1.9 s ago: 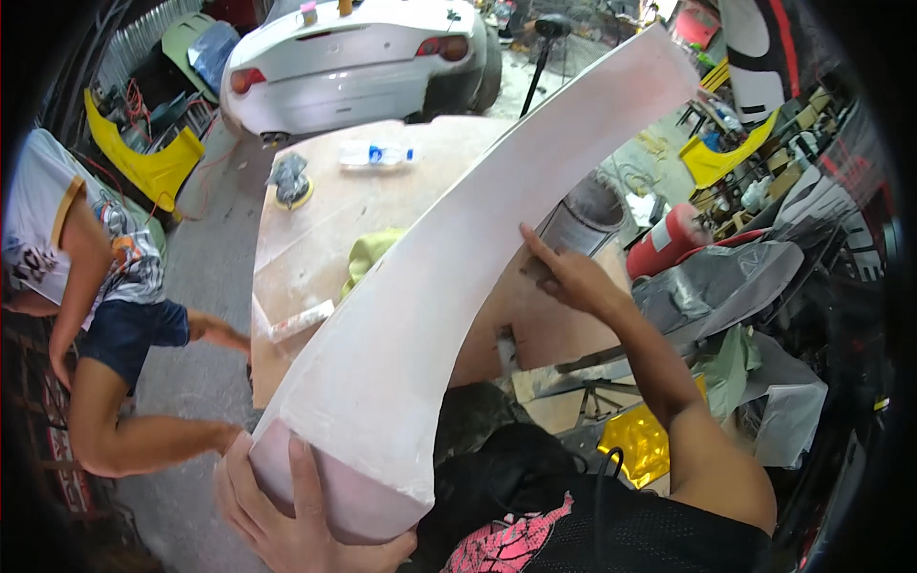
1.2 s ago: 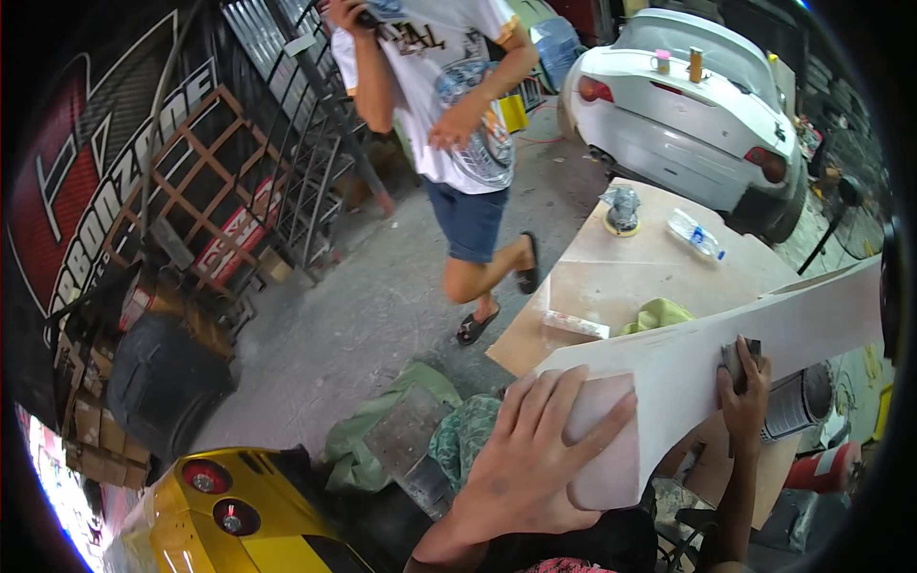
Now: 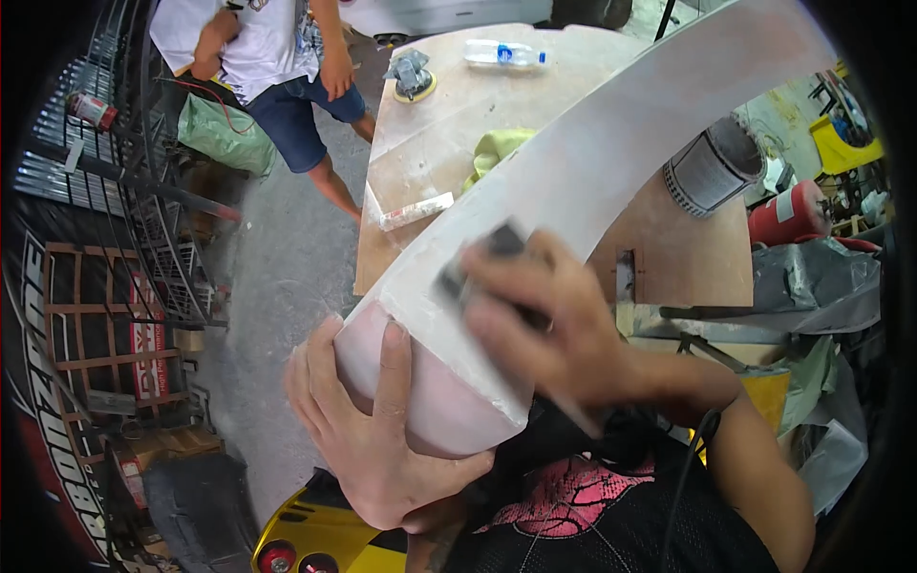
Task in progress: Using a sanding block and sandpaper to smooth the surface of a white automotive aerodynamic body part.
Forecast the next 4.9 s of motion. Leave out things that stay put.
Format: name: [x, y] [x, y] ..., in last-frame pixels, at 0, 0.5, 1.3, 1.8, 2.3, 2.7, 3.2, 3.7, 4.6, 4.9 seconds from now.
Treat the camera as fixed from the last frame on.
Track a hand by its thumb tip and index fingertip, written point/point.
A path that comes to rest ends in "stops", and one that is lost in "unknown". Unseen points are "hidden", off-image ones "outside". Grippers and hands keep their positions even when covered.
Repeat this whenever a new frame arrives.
white curved car fender panel: [552, 201] [515, 233] [438, 270] [371, 353] [423, 290] [494, 194] [471, 198] [487, 244] [559, 195] [549, 199]
wooden sanding block with sandpaper: [490, 275] [543, 188] [541, 237] [496, 204] [454, 175] [472, 202] [487, 289] [526, 196] [466, 247] [472, 291]
left hand: [464, 438]/[398, 326] [473, 442]/[405, 328] [513, 384]/[470, 290] [534, 372]/[467, 278] [498, 336]/[421, 239] [462, 384]/[397, 251] [406, 394]/[335, 241] [432, 429]/[373, 282] [474, 439]/[374, 321] [480, 441]/[380, 317]
right hand: [506, 289]/[488, 245] [531, 224]/[526, 186] [513, 275]/[494, 243] unknown

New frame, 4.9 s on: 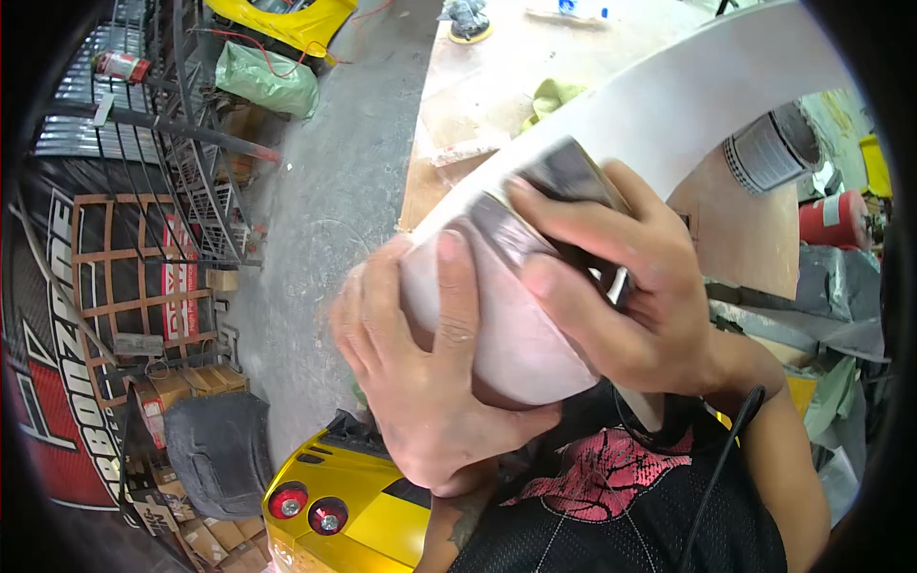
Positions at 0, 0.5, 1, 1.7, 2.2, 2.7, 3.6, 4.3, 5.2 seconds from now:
white curved car fender panel: [630, 129] [635, 106] [588, 125] [574, 142] [633, 91] [557, 133] [666, 130] [616, 157] [687, 75]
wooden sanding block with sandpaper: [545, 215] [505, 148] [547, 237] [572, 240] [499, 135] [562, 236] [472, 131] [524, 244] [645, 109]
left hand: [528, 389]/[444, 229] [534, 389]/[485, 222] [535, 389]/[486, 224] [534, 394]/[473, 242] [535, 395]/[477, 234] [540, 396]/[484, 221] [537, 396]/[452, 224] [546, 384]/[437, 251] [525, 386]/[439, 246]
right hand: [546, 290]/[528, 219] [537, 230]/[514, 159] [525, 255]/[493, 176] [540, 297]/[526, 217] [541, 213]/[514, 169] [553, 248]/[511, 201] [457, 115]/[449, 87] [546, 286]/[517, 232] [643, 146]/[633, 115]

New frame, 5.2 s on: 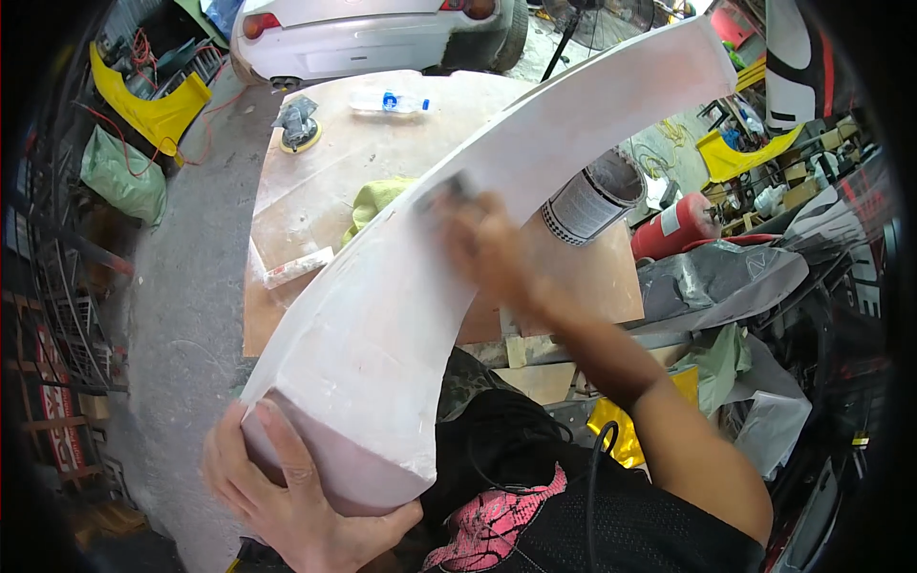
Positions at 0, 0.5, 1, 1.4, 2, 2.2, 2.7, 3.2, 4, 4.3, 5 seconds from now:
white curved car fender panel: [480, 179] [432, 227] [409, 225] [417, 217] [467, 186] [467, 185] [460, 184] [453, 202] [394, 203] [381, 205] [358, 230]
wooden sanding block with sandpaper: [451, 208] [368, 278] [445, 187] [432, 207] [397, 285] [534, 131] [441, 228] [377, 320] [518, 267] stops
left hand: [388, 490]/[269, 399] [375, 486]/[252, 384] [371, 484]/[237, 382] [379, 484]/[249, 385] [394, 485]/[252, 381] [391, 485]/[251, 383] [368, 474]/[233, 367] [349, 467]/[207, 357] [212, 325]/[155, 213] [211, 327]/[154, 216] [167, 275]/[147, 194]
right hand: [452, 245]/[440, 217] [398, 327]/[371, 298] [447, 222]/[433, 191] [441, 232]/[425, 197] [413, 300]/[377, 259] [531, 164]/[533, 132] [462, 271]/[443, 242] [419, 344]/[380, 311] [511, 235]/[506, 198] [495, 152]/[463, 101] [409, 204]/[369, 158]

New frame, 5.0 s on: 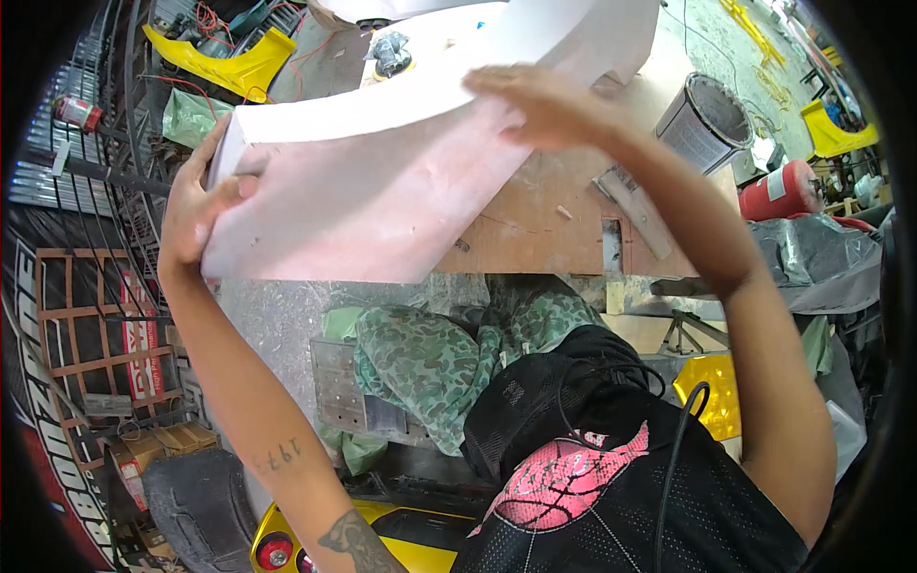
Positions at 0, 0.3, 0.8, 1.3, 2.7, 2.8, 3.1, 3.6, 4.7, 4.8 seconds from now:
white curved car fender panel: [458, 143] [444, 109] [459, 115] [523, 99] [511, 158] [509, 159] [497, 172] [495, 165] [483, 152] [473, 154]
left hand: [252, 186]/[233, 121] [224, 133]/[237, 104] [244, 169]/[236, 115] [374, 354]/[262, 202] [417, 401]/[291, 251] [420, 399]/[292, 251] [425, 403]/[297, 250] [409, 397]/[294, 242] [377, 353]/[269, 202] [373, 349]/[268, 198]
right hand: [513, 123]/[468, 76] [554, 56]/[518, 16] [526, 106]/[499, 54] [436, 347]/[373, 233] [518, 289]/[487, 225] [516, 294]/[486, 227] [505, 378]/[460, 314] [518, 322]/[476, 276] [475, 104]/[451, 101] [474, 102]/[451, 98]

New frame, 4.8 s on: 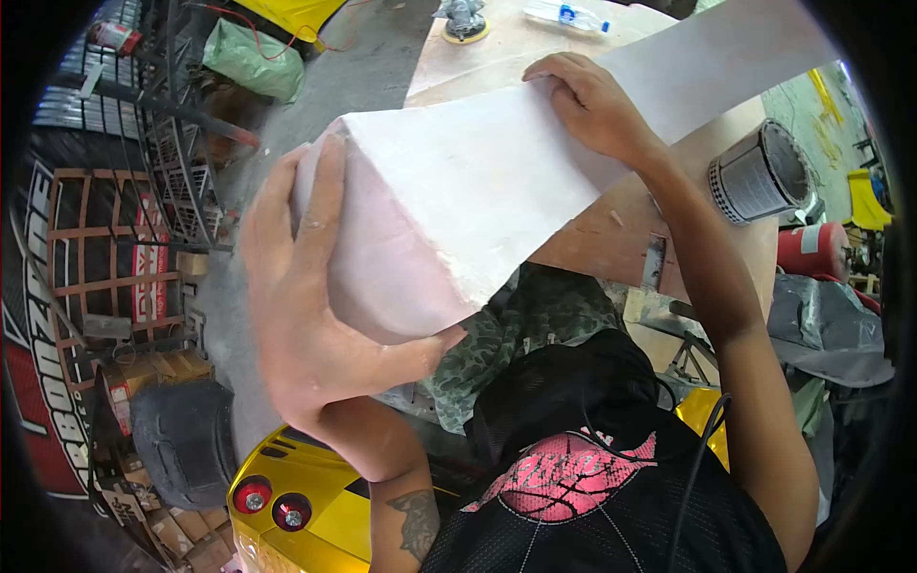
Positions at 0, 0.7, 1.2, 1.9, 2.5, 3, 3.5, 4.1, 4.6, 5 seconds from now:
white curved car fender panel: [559, 143] [558, 127] [555, 123] [549, 122] [551, 124] [553, 137] [550, 120] [612, 88] [620, 83] [614, 90]
left hand: [419, 328]/[333, 145] [405, 305]/[292, 178] [366, 286]/[306, 249] [474, 147]/[421, 106] [472, 152]/[421, 107] [443, 164]/[407, 110] [456, 186]/[411, 133] [315, 271]/[268, 262] [310, 277]/[254, 267] [318, 290]/[258, 289]
right hand: [557, 86]/[534, 77] [547, 69]/[532, 63] [531, 54]/[518, 51] [541, 34]/[530, 29] [543, 35]/[532, 30] [539, 42]/[527, 40] [537, 51]/[523, 46] [492, 71]/[489, 71] [487, 73]/[484, 73] [490, 78]/[485, 77]

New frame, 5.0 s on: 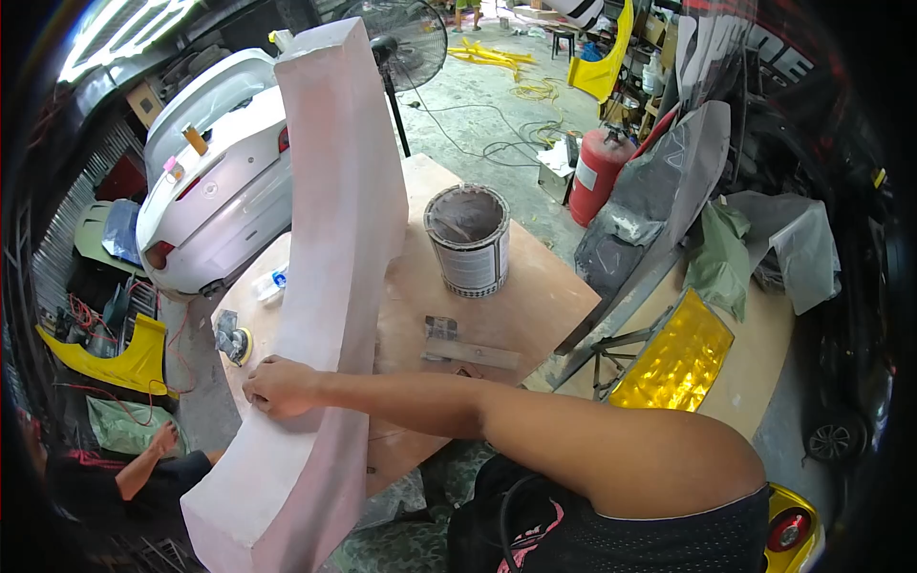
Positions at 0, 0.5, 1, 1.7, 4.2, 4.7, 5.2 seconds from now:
white curved car fender panel: [330, 329] [333, 320] [332, 319] [333, 306] hidden [312, 321] [326, 327]
right hand: [261, 404]/[260, 403] [259, 405]/[257, 403] [259, 399]/[257, 397] [267, 399]/[266, 395] [476, 405]/[468, 390] [470, 388]/[463, 377] [459, 389]/[452, 377]

